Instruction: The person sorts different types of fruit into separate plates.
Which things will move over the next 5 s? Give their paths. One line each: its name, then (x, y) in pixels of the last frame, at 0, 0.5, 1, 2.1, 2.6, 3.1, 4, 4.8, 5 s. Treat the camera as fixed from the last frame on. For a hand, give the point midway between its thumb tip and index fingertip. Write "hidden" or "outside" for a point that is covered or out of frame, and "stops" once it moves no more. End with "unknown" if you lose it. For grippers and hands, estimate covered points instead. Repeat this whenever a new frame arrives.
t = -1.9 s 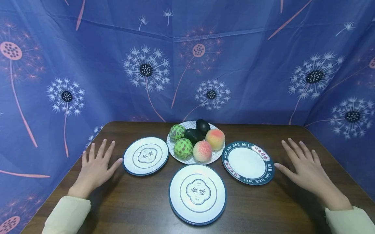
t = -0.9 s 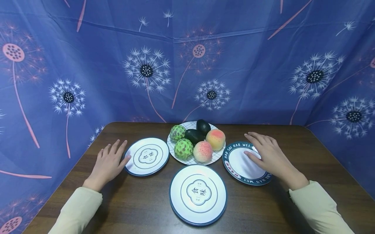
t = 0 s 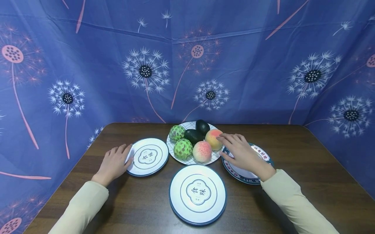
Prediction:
pale pink speckled peach: (202, 151) (202, 151) (202, 151) (201, 152) (201, 152) (201, 150) (188, 141) (166, 148) (163, 150)
right hand: (223, 147) (210, 150) (204, 153) (202, 155) (203, 155) (202, 152) (189, 143) (167, 149) (163, 151)

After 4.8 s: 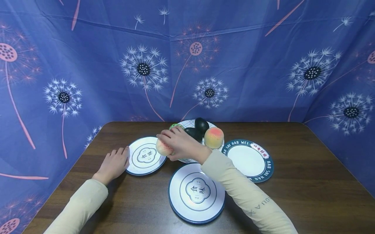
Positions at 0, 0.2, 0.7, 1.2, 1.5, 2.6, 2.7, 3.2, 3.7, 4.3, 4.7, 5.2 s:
pale pink speckled peach: (165, 146) (161, 149) (153, 156) (146, 158) (141, 161) stops
right hand: (165, 148) (162, 150) (153, 157) (147, 158) (141, 161) (140, 162) (140, 162) (146, 157) (156, 148) (175, 137) (193, 133) (207, 133)

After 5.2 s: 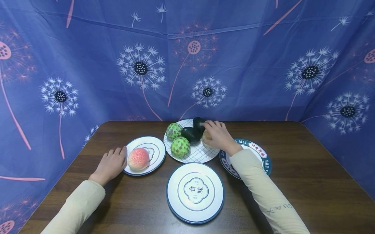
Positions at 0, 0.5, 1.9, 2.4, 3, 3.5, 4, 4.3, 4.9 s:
yellow peach with red blush: (209, 138) (210, 138) (210, 137) (209, 136) (203, 131) (194, 127) (178, 128) (168, 130) (157, 138)
right hand: (206, 132) (211, 134) (212, 137) (212, 135) (206, 131) (197, 128) (182, 128) (172, 131) (159, 138)

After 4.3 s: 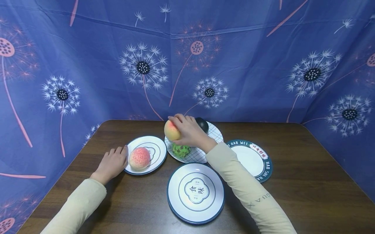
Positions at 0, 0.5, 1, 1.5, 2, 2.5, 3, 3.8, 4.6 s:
yellow peach with red blush: (172, 130) (160, 138) (155, 144) (155, 145) (154, 145) stops
right hand: (174, 131) (161, 138) (156, 144) (156, 146) (154, 145) (152, 146) (151, 145) (152, 144) (166, 135)

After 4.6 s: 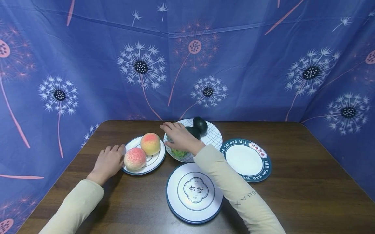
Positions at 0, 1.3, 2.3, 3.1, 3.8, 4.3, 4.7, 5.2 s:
dark green avocado: (193, 133) (193, 133) (189, 134) (189, 134) (189, 132) (191, 133) (193, 135) (194, 140)
left hand: (125, 151) (143, 143) (171, 159) (181, 171) (180, 174) (180, 174) unknown
right hand: (165, 135) (193, 131) (193, 134) (194, 134) (192, 132) (195, 133) (197, 135) (199, 140)

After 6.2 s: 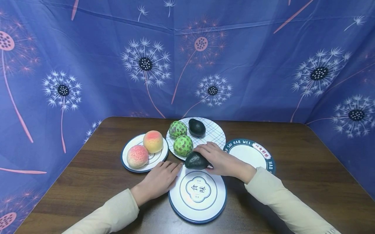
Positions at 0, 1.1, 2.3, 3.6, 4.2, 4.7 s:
dark green avocado: (197, 161) (191, 178) (190, 178) (192, 174) stops
right hand: (202, 162) (196, 178) (196, 177) (206, 163) (207, 146) (205, 137)

